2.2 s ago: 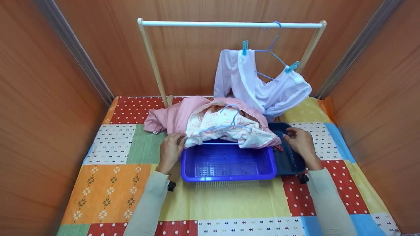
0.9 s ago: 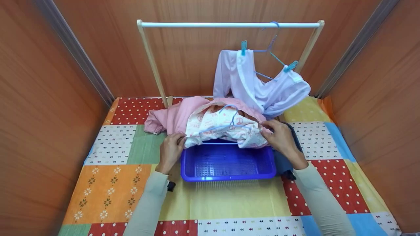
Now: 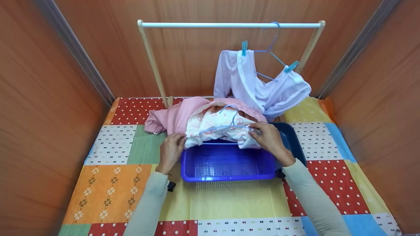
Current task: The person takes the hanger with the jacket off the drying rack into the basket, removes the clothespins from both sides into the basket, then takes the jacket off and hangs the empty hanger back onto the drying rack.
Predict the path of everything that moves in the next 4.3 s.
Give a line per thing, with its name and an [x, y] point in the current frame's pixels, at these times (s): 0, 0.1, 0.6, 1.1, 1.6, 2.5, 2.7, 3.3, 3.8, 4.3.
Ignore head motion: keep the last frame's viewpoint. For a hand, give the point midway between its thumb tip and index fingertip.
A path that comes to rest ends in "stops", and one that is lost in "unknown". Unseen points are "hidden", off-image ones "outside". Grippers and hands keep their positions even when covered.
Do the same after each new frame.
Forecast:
right hand: [246, 130] [246, 130] [250, 130] [258, 131] [263, 131] [265, 132] [266, 132] [269, 133] [270, 134] [273, 134]

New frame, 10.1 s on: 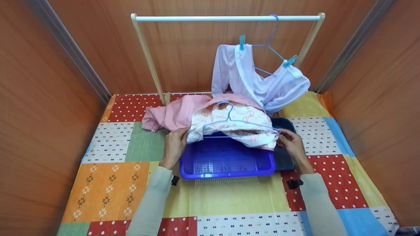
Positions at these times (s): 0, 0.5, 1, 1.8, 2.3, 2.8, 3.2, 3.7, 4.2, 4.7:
blue wire hanger: [229, 124] [230, 124] [230, 124] [229, 123] [233, 123] [242, 122] [252, 120] [257, 116] [254, 101] [247, 90]
right hand: [276, 133] [277, 127] [269, 128] [269, 126] [276, 122] [286, 118] [295, 115] [304, 111] [300, 106] [290, 98]

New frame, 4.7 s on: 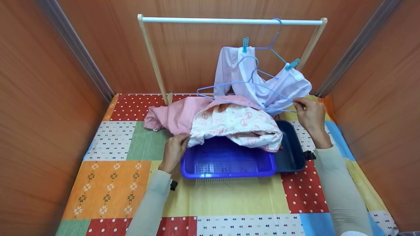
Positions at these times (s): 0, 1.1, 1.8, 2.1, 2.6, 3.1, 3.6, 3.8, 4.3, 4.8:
blue wire hanger: [249, 92] [220, 66] [209, 48] [202, 45] [195, 51] [193, 58] [195, 59] [189, 61] stops
right hand: [292, 101] [264, 76] [251, 60] [243, 57] [233, 61] [229, 67] [228, 71] [230, 71] [238, 81] [253, 98]

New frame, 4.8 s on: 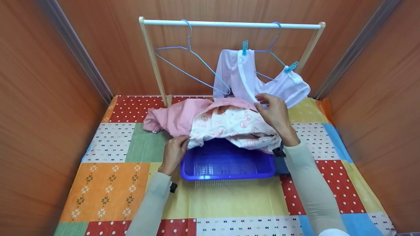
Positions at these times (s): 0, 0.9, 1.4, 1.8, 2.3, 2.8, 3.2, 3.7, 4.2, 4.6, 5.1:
pink jacket with printed white lining: [217, 121] [216, 121] [216, 121] [216, 122] [215, 123] [214, 127] stops
left hand: [186, 139] [186, 139] [186, 139] [186, 138] [200, 136] [213, 153] [212, 156] [180, 131] [153, 124] [145, 120] [148, 122]
right hand: [253, 100] [271, 127] [270, 134] [268, 132] [248, 133] [231, 150] [234, 151] [253, 125] [259, 118] [255, 118] [249, 118]

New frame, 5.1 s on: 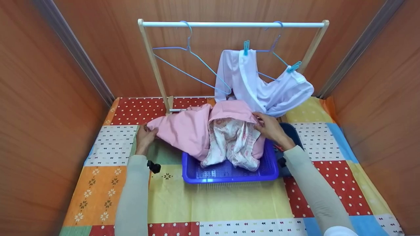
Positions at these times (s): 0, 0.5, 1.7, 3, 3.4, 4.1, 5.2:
pink jacket with printed white lining: [215, 131] [215, 131] [222, 135] [225, 140] [225, 139] [224, 138] [225, 134]
left hand: [149, 125] [157, 114] [219, 159] [199, 129] [193, 119] [192, 122] [191, 111]
right hand: [251, 119] [249, 119] [239, 162] [247, 129] [243, 117] [245, 116] [248, 107]

